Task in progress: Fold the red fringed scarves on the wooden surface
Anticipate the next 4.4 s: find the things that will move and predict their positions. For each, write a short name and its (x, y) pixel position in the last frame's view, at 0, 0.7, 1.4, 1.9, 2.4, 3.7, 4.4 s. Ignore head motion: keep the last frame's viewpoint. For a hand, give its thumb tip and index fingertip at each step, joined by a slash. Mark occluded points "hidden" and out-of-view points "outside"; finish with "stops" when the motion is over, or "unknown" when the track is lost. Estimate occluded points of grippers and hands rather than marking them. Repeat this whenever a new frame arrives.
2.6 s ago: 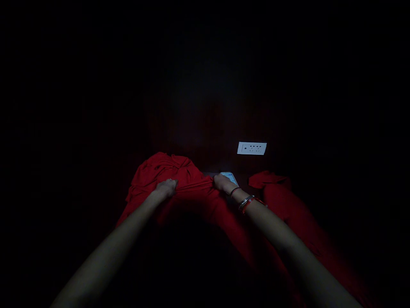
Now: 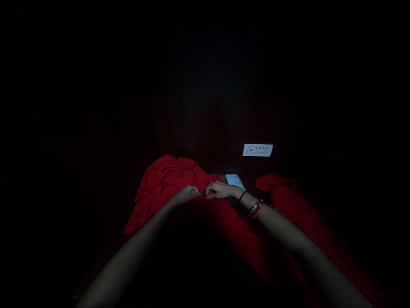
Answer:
red fringed scarf: (221, 218) (222, 222) (224, 220) (224, 221) (225, 221) (237, 237) (241, 241)
left hand: (200, 193)/(195, 197) (198, 192)/(195, 197) (194, 207)/(197, 202) (191, 204)/(191, 205) (185, 207)/(192, 206) (209, 196)/(207, 199) (202, 213)/(195, 202)
right hand: (207, 197)/(206, 198) (203, 199)/(205, 195) (209, 201)/(203, 202) (204, 206)/(201, 206) (207, 207)/(199, 202) (244, 223)/(244, 212) (229, 226)/(229, 207)

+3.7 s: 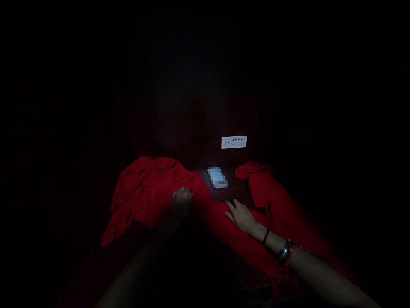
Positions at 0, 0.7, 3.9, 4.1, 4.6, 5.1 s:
red fringed scarf: (221, 224) (224, 227) (244, 202) (245, 207) (248, 213) (250, 218)
left hand: (191, 192)/(190, 195) (186, 209)/(178, 199) (219, 170)/(216, 166) (216, 171)/(211, 168) (234, 219)/(227, 207) (235, 213)/(231, 211)
right hand: (226, 211)/(226, 201) (212, 216)/(211, 199) (242, 165)/(244, 163) (246, 164)/(248, 160) (256, 219)/(252, 205) (261, 210)/(256, 202)

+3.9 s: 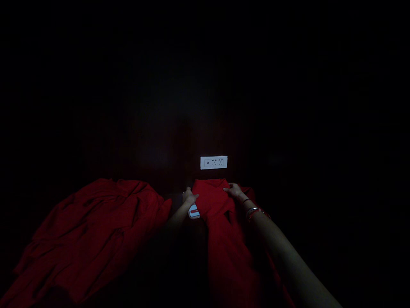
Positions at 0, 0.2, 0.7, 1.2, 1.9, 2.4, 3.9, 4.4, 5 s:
red fringed scarf: (224, 235) (225, 243) (227, 256) (229, 262) (229, 257) (231, 263) (231, 249) (229, 244) (227, 246)
left hand: (197, 195)/(193, 190) (192, 196)/(187, 193) (208, 267)/(202, 247) (211, 258)/(206, 252) (207, 231)/(208, 229) (207, 232)/(210, 230) (211, 232)/(212, 214) (212, 221)/(209, 209) (197, 209)/(191, 204)
right hand: (223, 188)/(224, 186) (226, 187)/(228, 183) (236, 265)/(232, 243) (242, 251)/(237, 238) (227, 222)/(226, 223) (219, 208)/(218, 205) (202, 198)/(200, 195) (206, 187)/(207, 188) (201, 199)/(204, 198)

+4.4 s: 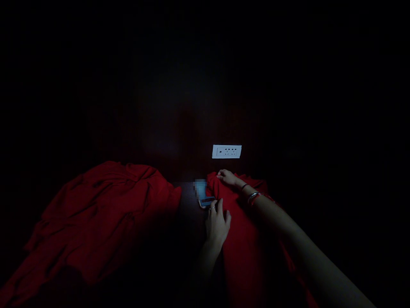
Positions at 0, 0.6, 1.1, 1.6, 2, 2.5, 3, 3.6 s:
red fringed scarf: (242, 235) (242, 238) (229, 258) (219, 261) (219, 261) (227, 273) (237, 307) (237, 307)
left hand: (226, 211)/(222, 199) (209, 199)/(203, 193) (156, 258)/(154, 246) unknown
right hand: (217, 176)/(217, 178) (215, 188)/(217, 187) (195, 226)/(192, 215) (222, 290)/(217, 245) (235, 287)/(224, 251) (190, 285)/(186, 247) (196, 276)/(196, 234) (253, 267)/(248, 239)

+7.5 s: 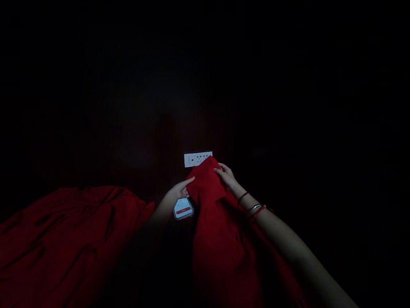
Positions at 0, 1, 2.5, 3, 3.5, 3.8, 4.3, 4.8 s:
red fringed scarf: (218, 227) (215, 230) (230, 228) (234, 247) (246, 245) (265, 245) (262, 245) (255, 254)
left hand: (195, 177)/(198, 182) (193, 184)/(181, 177) (211, 185)/(197, 182) (219, 270)/(218, 266) (233, 247)/(244, 250) (261, 259)/(266, 251) (287, 304)/(283, 285) unknown
right hand: (214, 169)/(213, 164) (214, 182)/(216, 178) (234, 180)/(235, 175) (245, 254)/(251, 250) (263, 237)/(258, 216) (288, 227)/(275, 211) (301, 240)/(288, 233) (252, 233)/(252, 212)

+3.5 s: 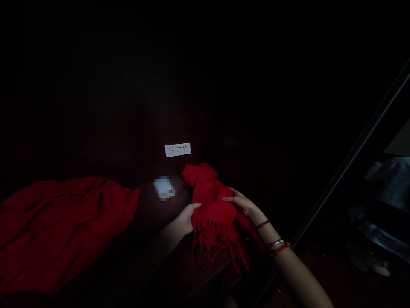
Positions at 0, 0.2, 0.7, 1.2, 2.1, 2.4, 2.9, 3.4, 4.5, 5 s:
red fringed scarf: (213, 204) (225, 202) (225, 204) (221, 213) (208, 186) stops
red fringed scarf: hidden hidden hidden hidden hidden (91, 219) (82, 214) (116, 188) (121, 218) (134, 186)
left hand: (203, 205)/(211, 206) (222, 210)/(226, 206) (236, 233)/(236, 225) unknown
right hand: (224, 197)/(223, 187) (241, 190)/(235, 182) (250, 199)/(243, 197) (220, 200)/(221, 187) (181, 198)/(178, 191) (119, 213)/(118, 202) (101, 202)/(97, 206) (146, 163)/(143, 160) (139, 205)/(140, 197) (185, 157)/(185, 155)

